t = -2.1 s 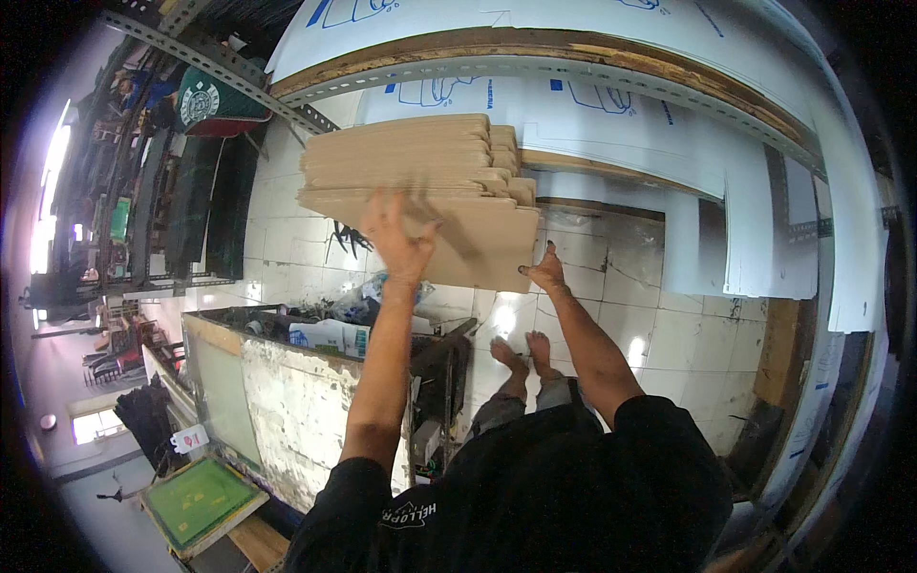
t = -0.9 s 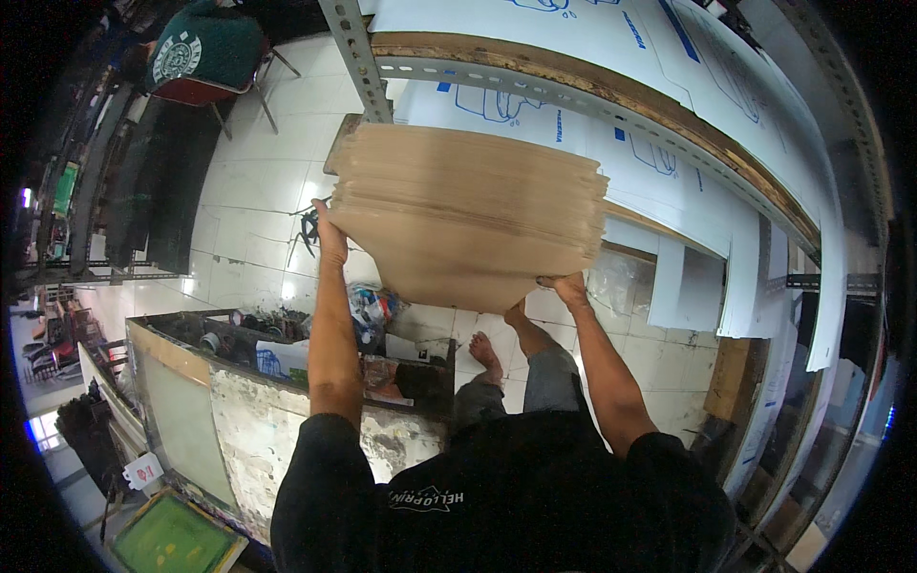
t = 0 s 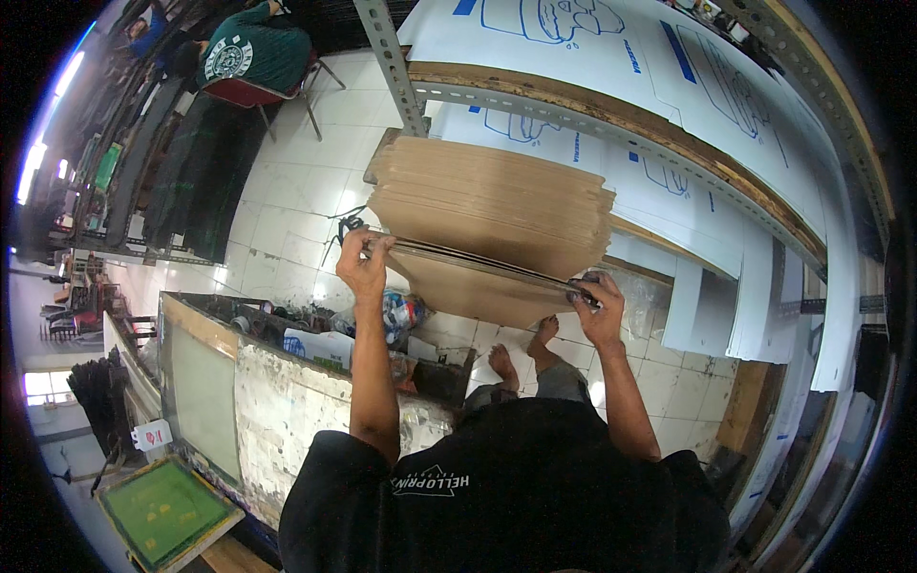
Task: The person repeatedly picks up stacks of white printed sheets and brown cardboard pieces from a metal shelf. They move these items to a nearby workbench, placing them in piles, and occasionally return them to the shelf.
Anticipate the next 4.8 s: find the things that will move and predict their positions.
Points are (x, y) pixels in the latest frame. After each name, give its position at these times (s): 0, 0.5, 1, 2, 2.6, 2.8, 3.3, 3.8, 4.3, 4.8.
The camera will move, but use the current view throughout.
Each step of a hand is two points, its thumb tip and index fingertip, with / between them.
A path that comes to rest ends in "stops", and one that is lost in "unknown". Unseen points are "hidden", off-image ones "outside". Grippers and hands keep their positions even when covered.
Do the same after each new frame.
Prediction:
bundle of brown cardboard pieces: (476, 281) (471, 286) (439, 291) (467, 284) (484, 272) (489, 264) stops
stack of white printed sheets with brown backs: (831, 236) (831, 236) (831, 236) (831, 236) (831, 236) (831, 236) (843, 295) (839, 304) (842, 309) (806, 221)
left hand: (388, 237)/(376, 237) (383, 243)/(372, 247) (386, 265)/(343, 255) (402, 242)/(367, 234) (429, 262)/(388, 250) (485, 264)/(454, 242) (784, 279)/(783, 252) (828, 281)/(811, 269) (837, 262)/(833, 251) (819, 289)/(813, 267)
right hand: (575, 298)/(579, 281) (562, 292)/(561, 278) (517, 295)/(519, 289) (532, 258)/(521, 243) (674, 328)/(693, 313) (783, 341)/(815, 341) (815, 372)/(826, 352) (834, 384)/(836, 377) (806, 468)/(813, 460) (825, 378)/(848, 359)

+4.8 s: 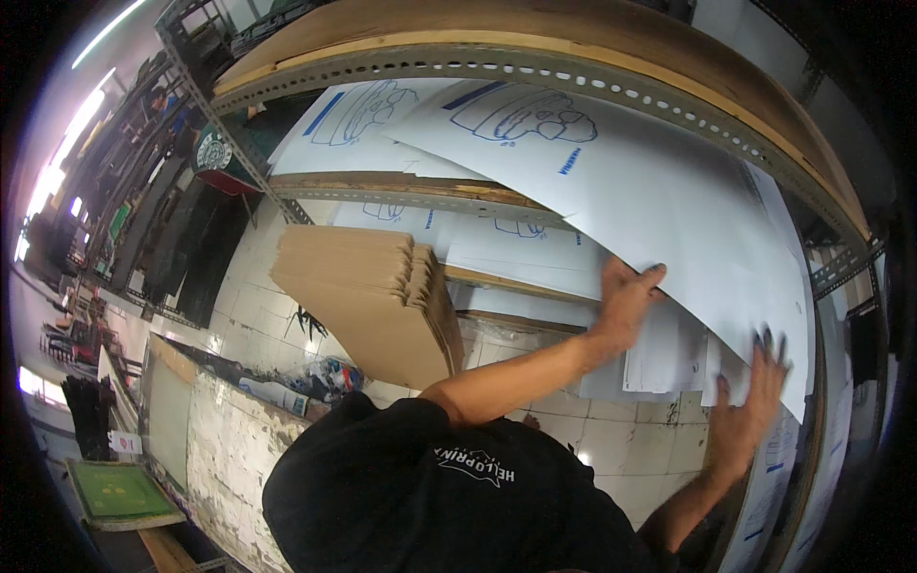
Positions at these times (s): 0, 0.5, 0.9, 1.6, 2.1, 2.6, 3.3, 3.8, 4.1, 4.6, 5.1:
stack of white printed sheets with brown backs: (659, 208) (587, 159) (594, 137) (593, 152) (603, 133) (569, 113) (675, 257) (723, 299) (759, 298) (770, 290) (785, 334)
left hand: (662, 267)/(650, 247) (637, 247)/(630, 231) (388, 159)/(371, 156) (420, 122)/(414, 129) (359, 83)/(368, 71) (306, 120)/(342, 111) (449, 200)/(444, 183) (571, 137)/(579, 146) (662, 139)/(645, 134) (677, 280)/(674, 274) (725, 224)/(728, 230)
right hand: (731, 381)/(760, 341) (701, 260)/(687, 228) (739, 226)/(726, 195) (726, 235)/(715, 214) (718, 210)/(719, 180) (722, 171)/(713, 150) (765, 362)/(774, 375) (752, 459)/(760, 446) (762, 417)/(765, 413) (772, 405)/(771, 394) (749, 530)/(759, 517)

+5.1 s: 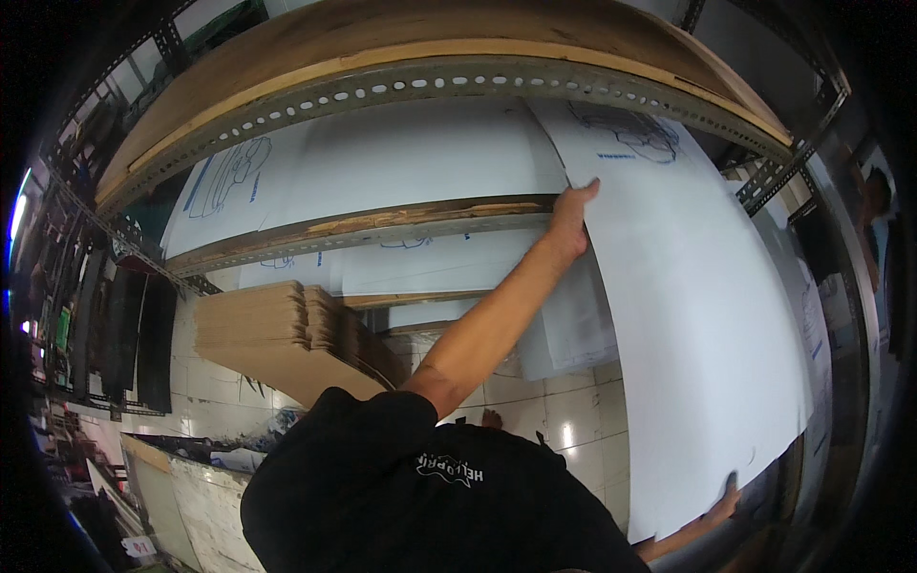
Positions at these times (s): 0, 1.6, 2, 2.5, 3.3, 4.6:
stack of white printed sheets with brown backs: (688, 294) (385, 168) (423, 166) (428, 168) (422, 160) (480, 161)
left hand: (601, 177)/(610, 181) (294, 211)/(299, 211) (278, 207)/(299, 210) (264, 215)/(284, 217) (239, 209)/(258, 206) (508, 184)/(483, 177)
right hand: (730, 479)/(740, 460) (600, 96)/(608, 94) (572, 77)/(589, 74) (567, 81)/(588, 71) (579, 90)/(600, 69) (713, 163)/(710, 129)

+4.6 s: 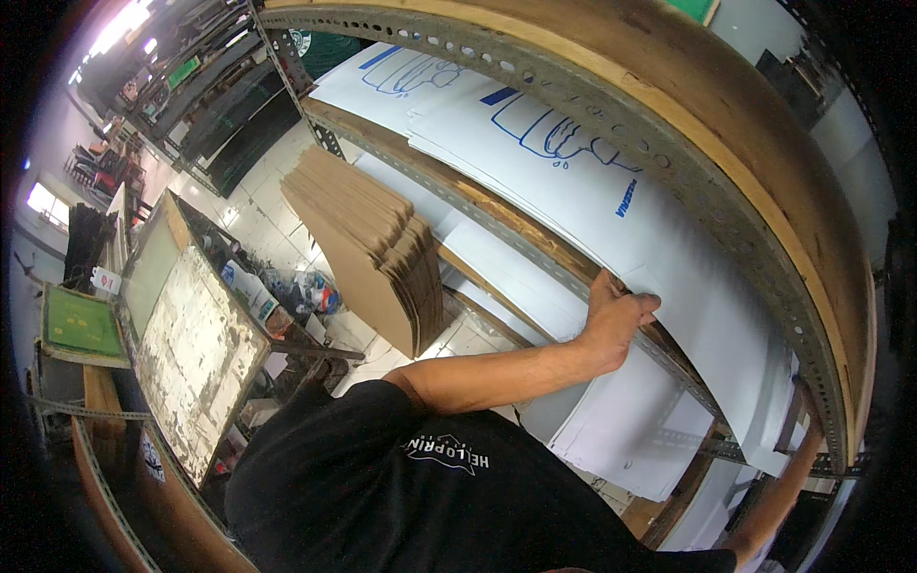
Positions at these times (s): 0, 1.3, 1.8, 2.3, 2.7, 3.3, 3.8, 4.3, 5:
stack of white printed sheets with brown backs: (645, 236) (653, 223) (655, 213) (611, 207) (526, 135) (517, 112) (472, 166) (412, 207) (182, 502)
left hand: (658, 300)/(643, 272) (495, 140)/(478, 115) (467, 112)/(465, 110) (408, 81)/(417, 79) (335, 90)/(350, 74) (469, 210)/(479, 192) (389, 244)/(408, 230) (342, 231)/(350, 215) (168, 447)/(153, 433)
right hand: (798, 404)/(821, 375) (737, 378)/(749, 338) (739, 368)/(755, 338) (684, 363)/(702, 326) (675, 297)/(683, 249) (675, 261)/(672, 207) (555, 305)/(553, 257) (568, 362)/(566, 315) outside

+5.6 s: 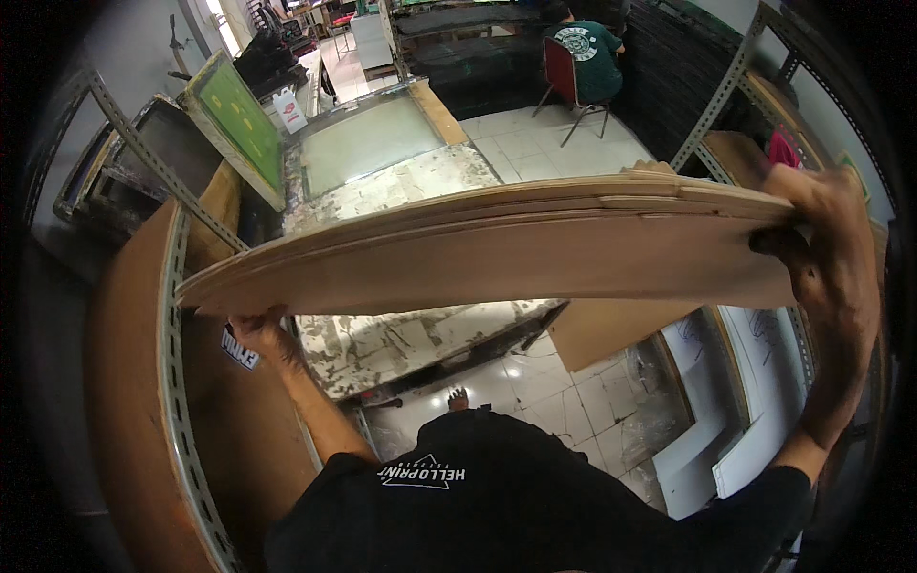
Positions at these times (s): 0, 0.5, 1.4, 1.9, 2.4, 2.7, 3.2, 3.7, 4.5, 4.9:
stack of white printed sheets with brown backs: (516, 251) (412, 240) (435, 213) (425, 189) (426, 212) (426, 219) (439, 239) (434, 239) (496, 208) (627, 165)
left hand: (273, 303)/(247, 289) (241, 364)/(209, 361) (229, 404)/(201, 403) (202, 426)/(182, 419) unknown
right hand: (779, 241)/(778, 190) (521, 111)/(513, 89) (591, 78)/(584, 69) (558, 33)/(553, 17) (565, 25)/(567, 23) (571, 34)/(568, 31) (581, 47)/(574, 45) (586, 81)/(576, 68) (742, 235)/(752, 224) (732, 423)/(741, 421)

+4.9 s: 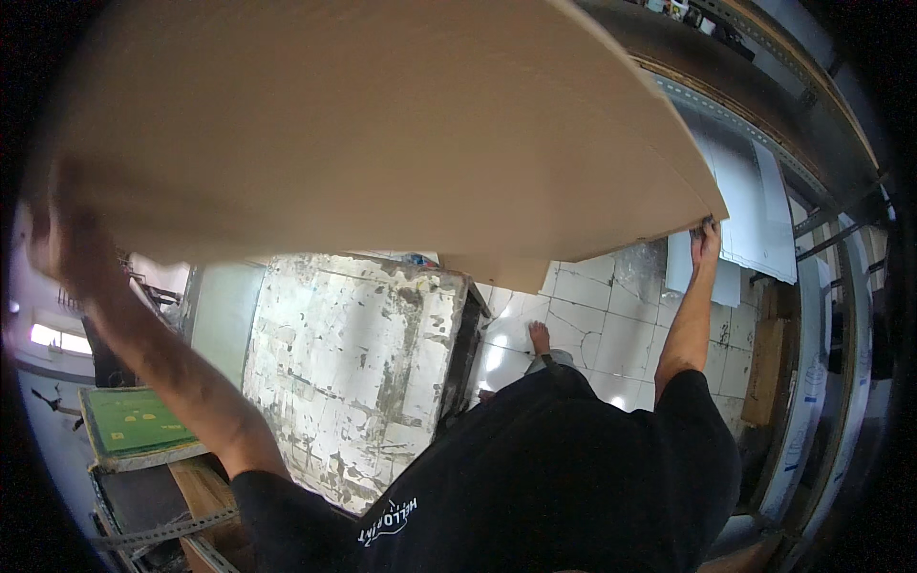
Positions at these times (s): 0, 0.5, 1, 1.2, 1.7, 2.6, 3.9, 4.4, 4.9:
stack of white printed sheets with brown backs: (387, 143) (574, 135) (511, 180) (504, 190) (518, 184) (511, 182) stops
stack of white printed sheets: (757, 215) (757, 215) (757, 215) (757, 215) (757, 215) (761, 211) (781, 255) (777, 329) (788, 397)
left hand: (66, 175)/(62, 163) (572, 90)/(546, 61) (525, 145)/(510, 131) (515, 157)/(504, 147) (522, 160)/(518, 139) (540, 338)/(536, 322) (664, 191)/(681, 163) (655, 188)/(671, 163) (659, 191)/(669, 161)
right hand: (703, 219)/(709, 206) (621, 261)/(629, 230) (540, 251)/(550, 254) (529, 252)/(538, 257) (548, 260)/(555, 256) (747, 252)/(741, 253) (781, 369)/(779, 371) (777, 489)/(779, 494) unknown

